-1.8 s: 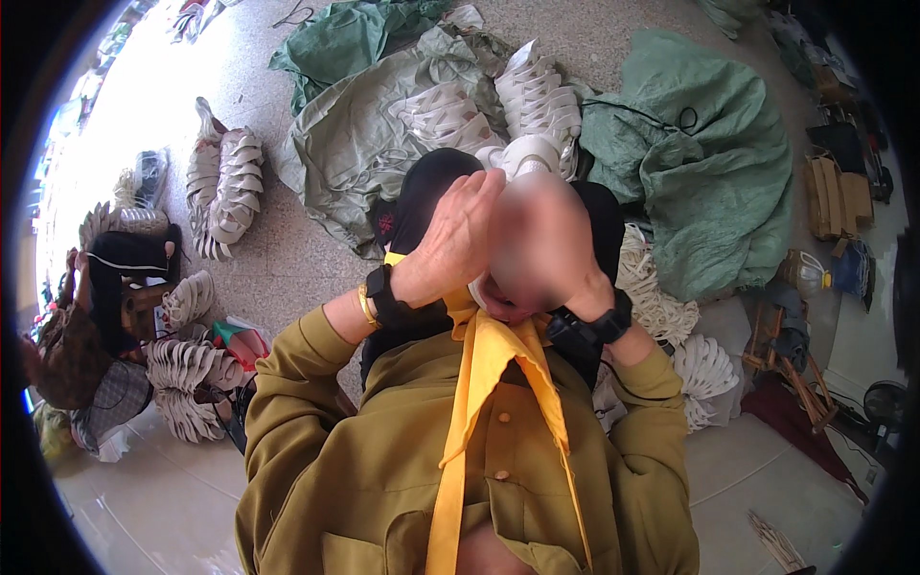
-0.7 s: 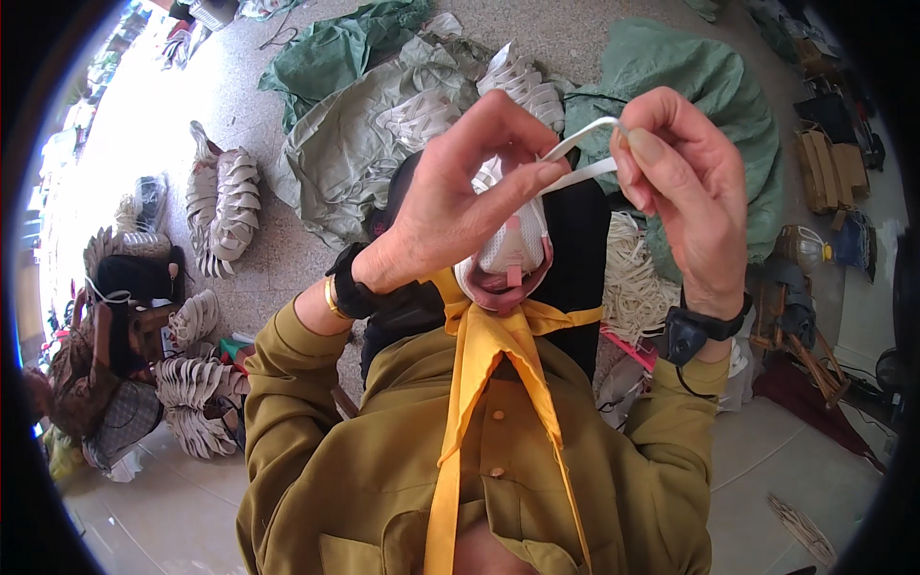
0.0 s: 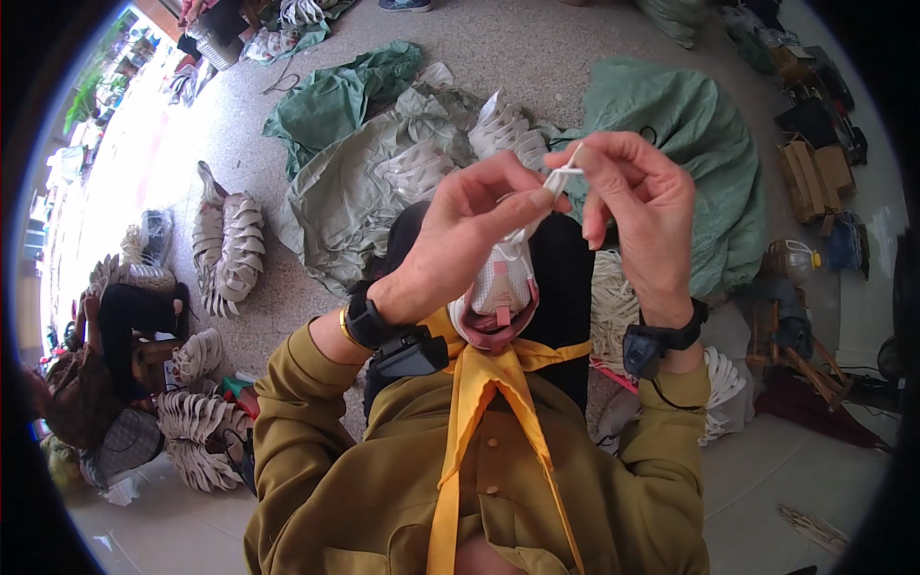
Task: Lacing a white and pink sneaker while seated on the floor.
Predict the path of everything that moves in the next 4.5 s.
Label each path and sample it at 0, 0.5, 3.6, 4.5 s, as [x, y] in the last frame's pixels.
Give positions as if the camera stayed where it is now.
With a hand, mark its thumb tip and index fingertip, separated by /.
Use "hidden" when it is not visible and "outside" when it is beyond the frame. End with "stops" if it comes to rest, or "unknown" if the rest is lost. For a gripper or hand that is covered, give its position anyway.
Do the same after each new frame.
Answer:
white flat shoelace: [553, 184] [545, 201] [546, 255] [495, 251]
left hand: [541, 194]/[541, 205] [538, 229]/[527, 204] [403, 247]/[385, 256] [450, 251]/[438, 244]
right hand: [580, 157]/[576, 147] [562, 163]/[556, 173] [854, 229]/[842, 211] [513, 273]/[523, 266]

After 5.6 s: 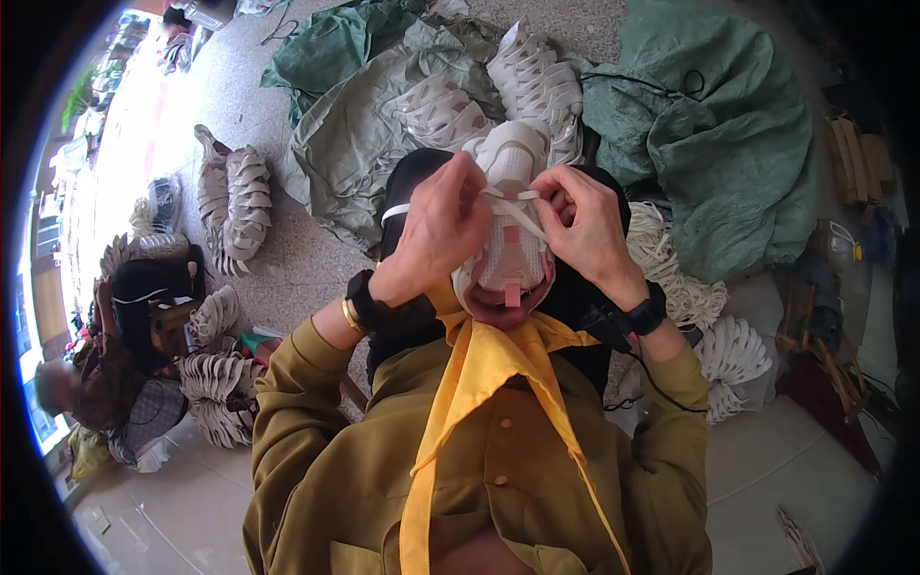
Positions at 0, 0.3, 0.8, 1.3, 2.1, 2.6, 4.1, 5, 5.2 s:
left hand: [487, 198]/[476, 186] [499, 193]/[486, 192] [495, 194]/[486, 195] [494, 216]/[474, 211] [453, 232]/[443, 224] [466, 229]/[457, 221] [191, 240]/[189, 243] [422, 280]/[416, 282] [366, 207]/[373, 219]
right hand: [539, 201]/[541, 187] [540, 201]/[542, 187] [536, 216]/[545, 212] [565, 216]/[574, 217] [561, 220]/[567, 209] [572, 226]/[568, 216] [780, 292]/[779, 284] [578, 246]/[574, 249] [563, 216]/[559, 218]

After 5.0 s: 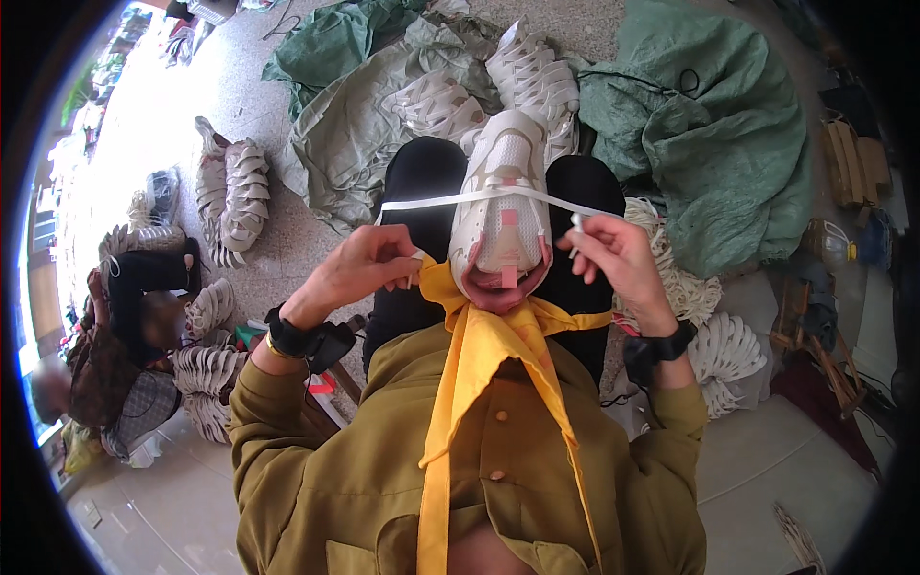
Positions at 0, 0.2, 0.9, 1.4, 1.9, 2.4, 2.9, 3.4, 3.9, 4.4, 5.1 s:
left hand: [419, 265]/[413, 268] [366, 191]/[372, 204] [445, 237]/[436, 241] [462, 200]/[456, 201] [469, 189]/[458, 189] [468, 198]/[460, 195] [479, 198]/[459, 196] [490, 192]/[471, 187] [506, 214]/[480, 195] [491, 217]/[480, 193] [480, 206]/[475, 192]
right hand: [574, 234]/[569, 237] [559, 204]/[555, 207] [550, 187]/[549, 186] [543, 191]/[550, 187] [544, 206]/[561, 201] [541, 216]/[550, 188] [545, 211]/[541, 193] [551, 207]/[541, 194] [541, 197]/[545, 190] [541, 201]/[543, 197] [515, 206]/[518, 195]

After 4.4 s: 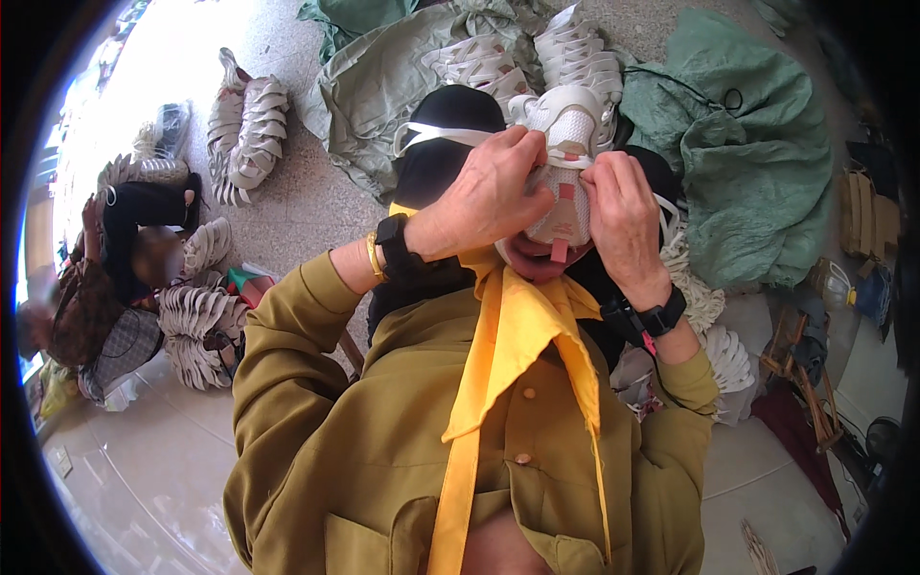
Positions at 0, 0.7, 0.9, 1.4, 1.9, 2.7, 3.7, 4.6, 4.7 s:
white flat shoelace: [566, 161] [554, 155] [552, 152] [555, 159] [580, 160] [580, 163] [554, 176] [563, 169] [563, 169]
left hand: [540, 184]/[533, 158] [529, 171]/[527, 156] [527, 169]/[528, 157] [523, 162]/[520, 153] [545, 173]/[536, 163] [560, 175]/[554, 166] [203, 163]/[206, 167] [533, 169]/[525, 160] [534, 168]/[526, 160]
right hand: [591, 179]/[595, 175] [569, 177]/[574, 167] [548, 177]/[555, 170] [571, 175]/[582, 179] [630, 159]/[627, 172] [633, 136]/[619, 157] [788, 320]/[781, 324] [595, 178]/[598, 168] [596, 175]/[599, 165]

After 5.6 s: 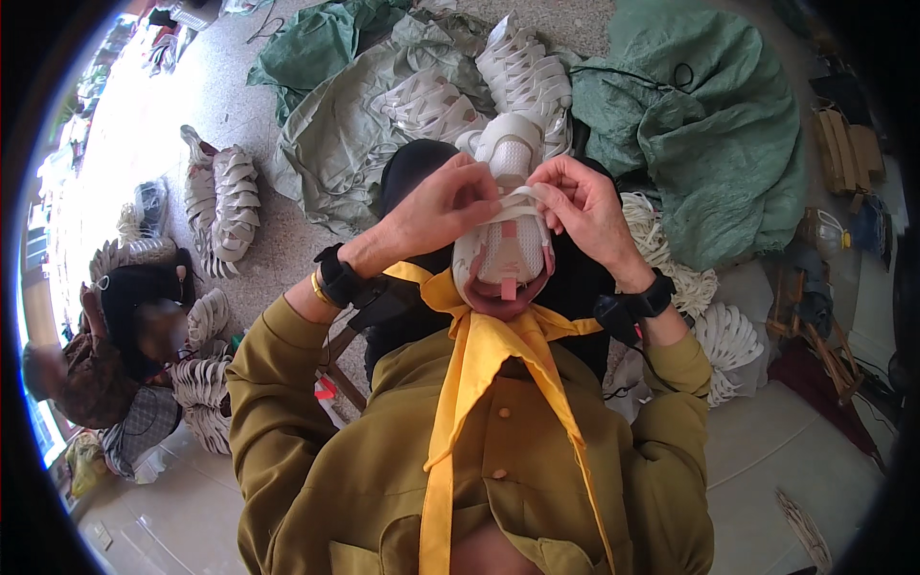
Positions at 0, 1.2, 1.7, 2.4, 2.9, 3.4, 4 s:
left hand: [493, 209]/[486, 207] [486, 224]/[465, 208] [440, 237]/[420, 222] [399, 228]/[389, 224] [248, 231]/[241, 233] [214, 224]/[208, 229] [170, 162]/[170, 160]
right hand: [535, 189]/[532, 189] [569, 222]/[574, 225] [572, 233]/[576, 223] [636, 239]/[634, 226] [722, 258]/[719, 248] [733, 255]/[730, 251] [726, 209]/[716, 208]

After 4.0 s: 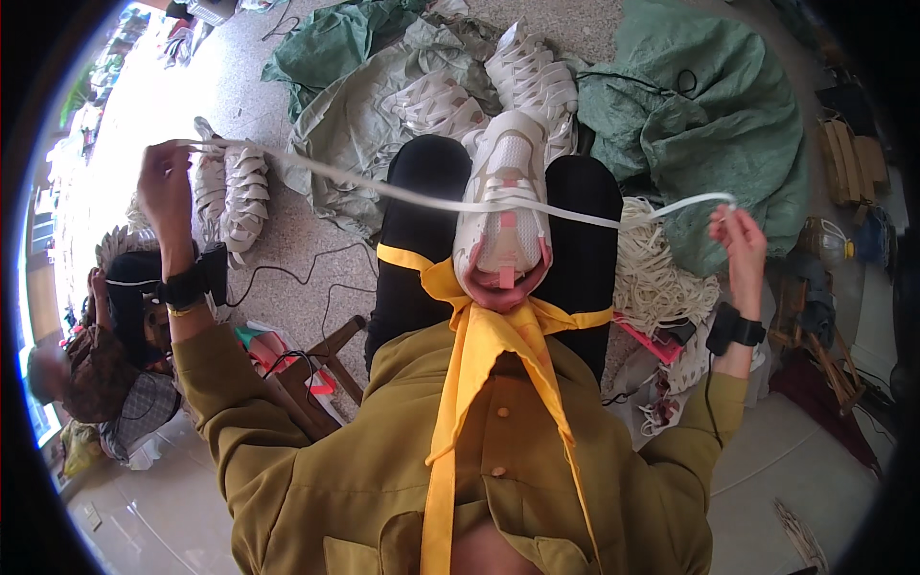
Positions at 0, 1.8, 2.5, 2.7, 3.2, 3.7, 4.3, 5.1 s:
left hand: [185, 148]/[184, 147] [473, 206]/[450, 207] [477, 215]/[458, 207] [478, 215]/[463, 207] [487, 240]/[471, 218] [478, 227]/[476, 212] [480, 224]/[474, 212] [469, 219]/[467, 216]
right hand: [726, 212]/[717, 211] [549, 221]/[566, 220] [550, 230]/[552, 208] [553, 232]/[552, 214] [543, 218]/[546, 212] [503, 225]/[502, 217] [598, 281]/[610, 284] [623, 230]/[626, 249]

